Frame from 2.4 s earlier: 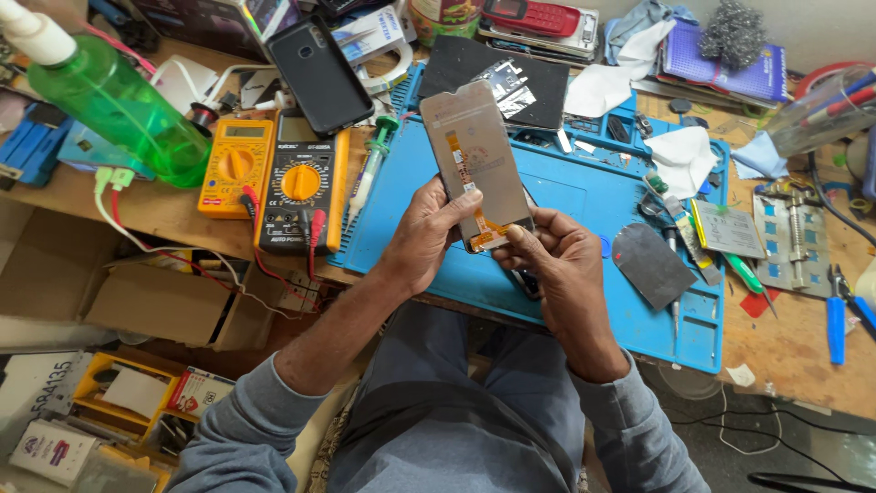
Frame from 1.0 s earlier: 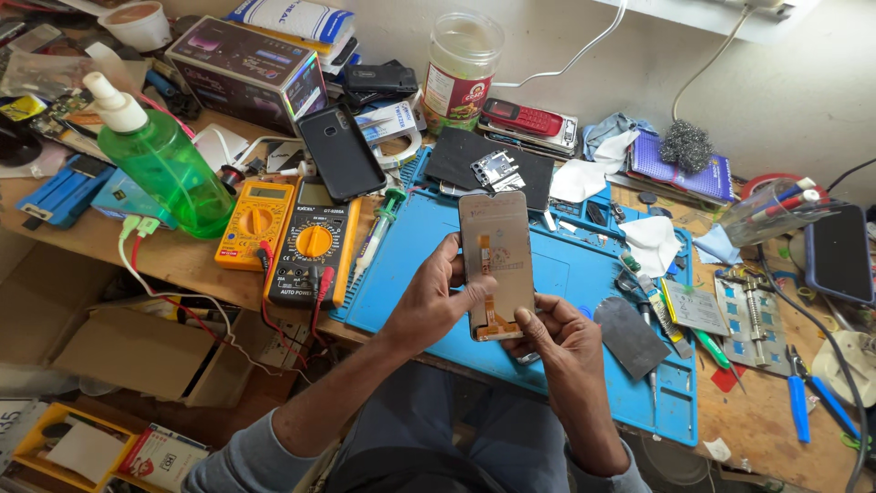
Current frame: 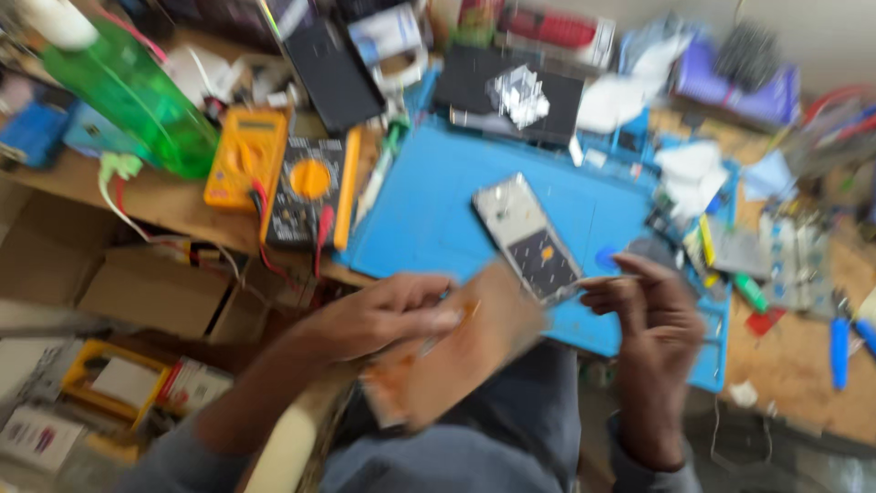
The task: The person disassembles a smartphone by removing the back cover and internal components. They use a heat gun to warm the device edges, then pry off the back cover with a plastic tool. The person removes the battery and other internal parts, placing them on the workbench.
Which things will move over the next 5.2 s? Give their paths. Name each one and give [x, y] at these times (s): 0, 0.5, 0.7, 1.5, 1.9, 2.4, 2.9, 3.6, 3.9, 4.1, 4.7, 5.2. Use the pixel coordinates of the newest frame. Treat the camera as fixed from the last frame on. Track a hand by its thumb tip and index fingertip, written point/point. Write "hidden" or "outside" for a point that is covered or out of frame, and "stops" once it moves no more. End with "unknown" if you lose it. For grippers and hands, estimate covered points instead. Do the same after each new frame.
phone display panel with orange flex cable: [456, 342] [392, 342] [407, 293] hidden hidden hidden hidden hidden hidden hidden hidden hidden
dark grey sheet with rounded end: [657, 255] [657, 255] [657, 255] [657, 255] [657, 255] [657, 255] [657, 255] [657, 255] [657, 255] [657, 255] [657, 255] [678, 255]
left hand: [447, 320]/[473, 307] [389, 309]/[394, 299] [414, 283]/[415, 278] [401, 383]/[426, 354] [456, 209]/[450, 198] [453, 192]/[454, 195] [439, 186]/[439, 176] [452, 203]/[452, 199] [459, 199]/[450, 199] [458, 199]/[448, 200] [430, 217]/[415, 205] [468, 244]/[484, 186]
right hand: [619, 284]/[614, 267] [685, 329]/[693, 307] [684, 316]/[691, 304] [527, 290]/[564, 235] [538, 293]/[573, 238] [535, 293]/[570, 236] [535, 293]/[569, 234] [535, 292]/[569, 235] [535, 292]/[571, 234] [535, 292]/[571, 234] [566, 289]/[596, 221] [669, 288]/[703, 245]

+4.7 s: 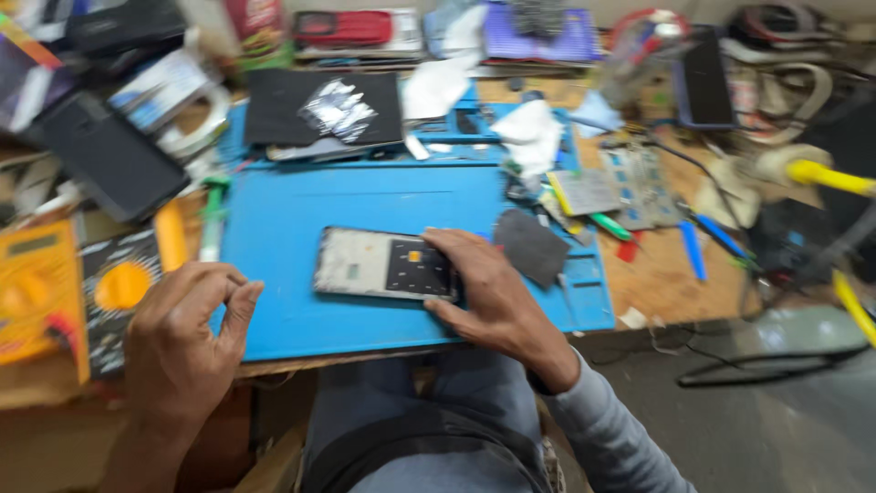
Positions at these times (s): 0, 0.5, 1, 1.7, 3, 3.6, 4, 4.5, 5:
silver and black phone frame: [387, 266] [378, 261] [382, 242] [378, 282] [379, 255] [382, 259] [382, 248] [391, 249] [391, 249]
dark grey sheet with rounded end: [531, 246] [519, 231] [544, 185] stops
white wiping cloth: [528, 134] [528, 134] [528, 134] [528, 134] [528, 134] [528, 134] [528, 134] [528, 134] [542, 85]
left hand: [263, 290]/[238, 285] [321, 297]/[311, 235] [370, 295]/[352, 209] [370, 280]/[358, 264] [338, 301]/[306, 215] [312, 285]/[287, 240] [333, 294]/[307, 214] [345, 295]/[318, 213] [333, 283]/[306, 210]
right hand: [431, 306]/[432, 234] [524, 264]/[536, 215] [509, 245]/[510, 216] [416, 290]/[414, 255] [390, 210]/[380, 195] [469, 299]/[485, 225] [439, 282]/[430, 199] [550, 123]/[558, 108] [607, 58]/[606, 39]

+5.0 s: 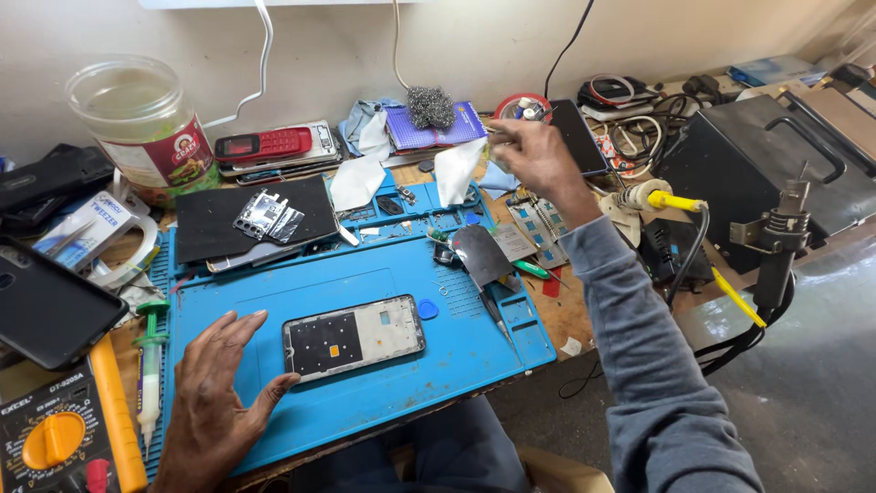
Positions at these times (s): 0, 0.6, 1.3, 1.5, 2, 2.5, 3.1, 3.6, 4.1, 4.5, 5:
white wiping cloth: [458, 170] [446, 182] stops
green and white toothbrush: hidden [453, 241] [493, 253] [490, 260] [407, 358] [384, 323] [351, 325] [219, 290] [215, 322] [215, 341] [212, 339]
left hand: [296, 382]/[261, 316] [257, 363]/[257, 336] [285, 380]/[266, 353] [316, 366]/[309, 335] [360, 347]/[359, 316] outside [126, 350]/outside [193, 339]/[45, 249] [192, 337]/[67, 256] [190, 332]/[62, 254] [190, 334]/[60, 252]
right hand: [503, 144]/[499, 130] [531, 200]/[532, 190] [530, 263]/[523, 253] [539, 286]/[525, 273] [455, 378]/[435, 357] [387, 344]/[365, 345] [367, 338]/[333, 332] [239, 337]/[222, 273] [218, 366]/[201, 294] [205, 381]/[194, 299] [200, 379]/[188, 297]

